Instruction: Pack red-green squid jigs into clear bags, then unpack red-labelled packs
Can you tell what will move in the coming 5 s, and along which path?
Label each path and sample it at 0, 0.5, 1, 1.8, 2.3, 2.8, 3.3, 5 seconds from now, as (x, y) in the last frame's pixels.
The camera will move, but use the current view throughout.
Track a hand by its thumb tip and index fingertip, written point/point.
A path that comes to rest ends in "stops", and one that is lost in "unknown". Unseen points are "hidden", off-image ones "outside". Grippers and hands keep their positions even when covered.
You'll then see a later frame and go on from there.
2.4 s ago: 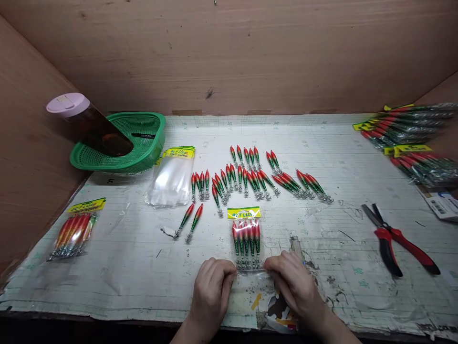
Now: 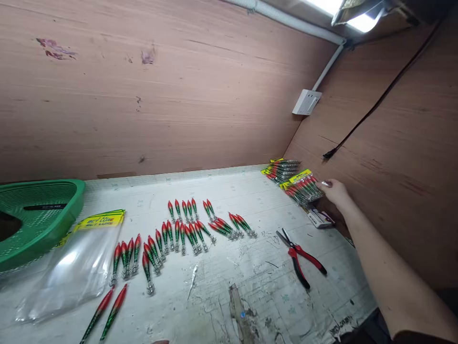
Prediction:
clear bag of red-green squid jigs: (302, 188) (292, 197) stops
clear bag with yellow header: (77, 263) (77, 263) (91, 258) (81, 258) (106, 284) (99, 331) (104, 341) outside
red-green squid jig: (114, 312) (114, 312) (114, 312) outside outside outside outside outside

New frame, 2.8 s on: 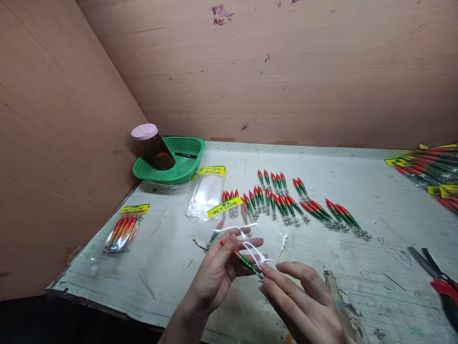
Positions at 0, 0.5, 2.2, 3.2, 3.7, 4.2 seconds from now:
clear bag with yellow header: (240, 239) (242, 247) (217, 263) (256, 270) (261, 271) (260, 271)
red-green squid jig: (242, 259) (236, 249) (207, 259) (243, 268) (250, 269) (251, 268)
red-green squid jig: (214, 235) (214, 235) hidden (244, 263) (251, 263) (254, 263)
red-green squid jig: (351, 220) (351, 220) (351, 220) (351, 220) (371, 219) hidden
left hand: (236, 233)/(246, 230) (241, 246)/(251, 238) (208, 243)/(223, 227) (236, 250)/(258, 240) (251, 256)/(265, 243) (255, 252)/(270, 246)
right hand: (282, 307)/(262, 284) (276, 289)/(260, 278) unknown

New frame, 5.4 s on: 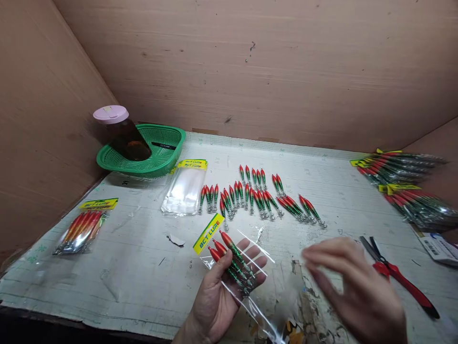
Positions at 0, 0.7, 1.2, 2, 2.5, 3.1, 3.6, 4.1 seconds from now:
red-green squid jig: (313, 210) (322, 212) (283, 282) (243, 248) (239, 249) (244, 250) stops
red-green squid jig: (306, 209) (306, 209) (306, 209) (306, 209) (316, 208) (265, 269) (254, 253) (256, 254)
left hand: (232, 251)/(245, 244) (233, 252)/(236, 241) (240, 253)/(247, 245) (240, 258)/(242, 238) (233, 246)/(242, 233) (237, 247)/(242, 234) (241, 251)/(248, 236) (244, 254)/(256, 243)
right hand: (305, 257)/(301, 256) (330, 227)/(327, 226) (316, 337)/(305, 325) (311, 219)/(313, 217) (320, 221)/(321, 219) (299, 306)/(286, 301) (297, 291)/(277, 281) (292, 283)/(289, 292)

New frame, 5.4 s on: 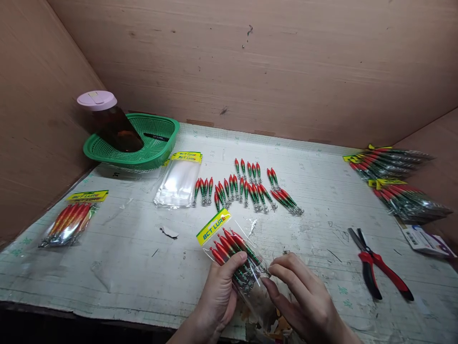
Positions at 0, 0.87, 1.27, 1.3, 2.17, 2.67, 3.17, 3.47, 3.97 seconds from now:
clear bag with yellow header: (233, 260) (239, 259) (245, 257) (244, 256) (242, 255) (242, 253) stops
red-green squid jig: (224, 267) (228, 267) (236, 256) (235, 256) (235, 253) (234, 253) (229, 255) (230, 256) (231, 251)
red-green squid jig: (230, 261) (234, 262) (241, 255) (240, 254) (239, 253) (238, 253) stops
red-green squid jig: (235, 256) (240, 258) (245, 253) (245, 252) (244, 253) (243, 254) (240, 253) stops
red-green squid jig: (240, 250) (245, 253) (250, 251) (250, 251) (249, 254) (248, 254) (245, 255) (245, 255) (245, 251)
left hand: (247, 253)/(241, 248) (256, 263)/(250, 253) (251, 255)/(251, 246) (249, 259)/(248, 246) (236, 281)/(235, 262) (232, 286)/(231, 262) (213, 287)/(216, 257) (224, 298)/(235, 301) (222, 287)/(231, 293)
right hand: (273, 277)/(266, 276) (281, 284)/(275, 286) (275, 281)/(268, 288) (271, 281)/(266, 290) (239, 294)/(239, 300) (228, 302)/(224, 307) (392, 296)/(388, 297) (260, 313)/(247, 304) (267, 300)/(254, 296)

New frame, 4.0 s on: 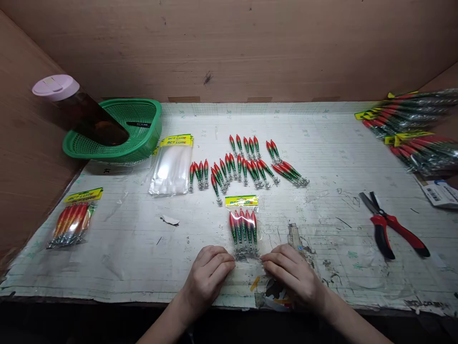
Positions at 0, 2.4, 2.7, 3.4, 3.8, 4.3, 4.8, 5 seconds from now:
clear bag with yellow header: (244, 228) outside outside stops
clear bag with yellow header: (172, 165) (172, 165) (172, 165) (171, 168) (170, 167) (161, 167) (214, 197) (209, 195)
red-green squid jig: (295, 172) (295, 172) (295, 172) (292, 172) (298, 174) (315, 172) (225, 248) (229, 232)
right hand: (274, 273)/(260, 271) (442, 132)/(448, 129) (378, 149)/(382, 144) (311, 182)/(304, 181) (307, 187)/(297, 184) (314, 190)/(314, 185) (238, 283)/(235, 285) (255, 263)/(243, 266)

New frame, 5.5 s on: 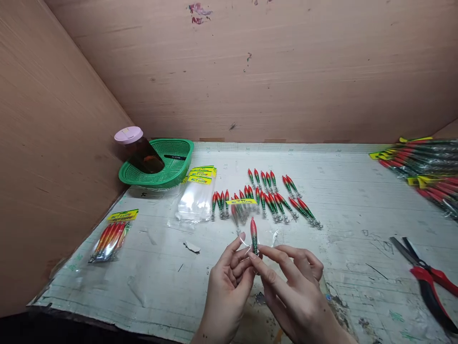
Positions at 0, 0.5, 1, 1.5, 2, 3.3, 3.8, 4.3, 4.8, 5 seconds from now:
clear bag with yellow header: (247, 234) (251, 240) (252, 240) (247, 231) (245, 232) (243, 250) (244, 256) (246, 258) (249, 257) (253, 260)
red-green squid jig: (254, 237) (262, 239) (261, 235) (240, 243) (240, 245) (237, 257) (240, 262) (234, 261) (237, 260) (244, 266)
red-green squid jig: (308, 210) (308, 210) (308, 210) (308, 210) (308, 210) (308, 210) (308, 210) (308, 210) (315, 297) (274, 270)
left hand: (261, 264)/(245, 235) (266, 269)/(250, 240) (270, 271)/(253, 241) (246, 244)/(255, 244) (238, 235)/(250, 238) (235, 245)/(243, 234) (233, 244)/(243, 232) (234, 244)/(244, 232) (233, 241)/(246, 230) (243, 246)/(256, 237)
right hand: (272, 275)/(253, 256) (269, 266)/(257, 251) (267, 261)/(259, 253) (265, 273)/(255, 268) (266, 277)/(255, 275) (275, 271)/(271, 276) (293, 272)/(288, 265) (320, 227)/(312, 223) (363, 322)/(347, 289) (314, 298)/(297, 276)

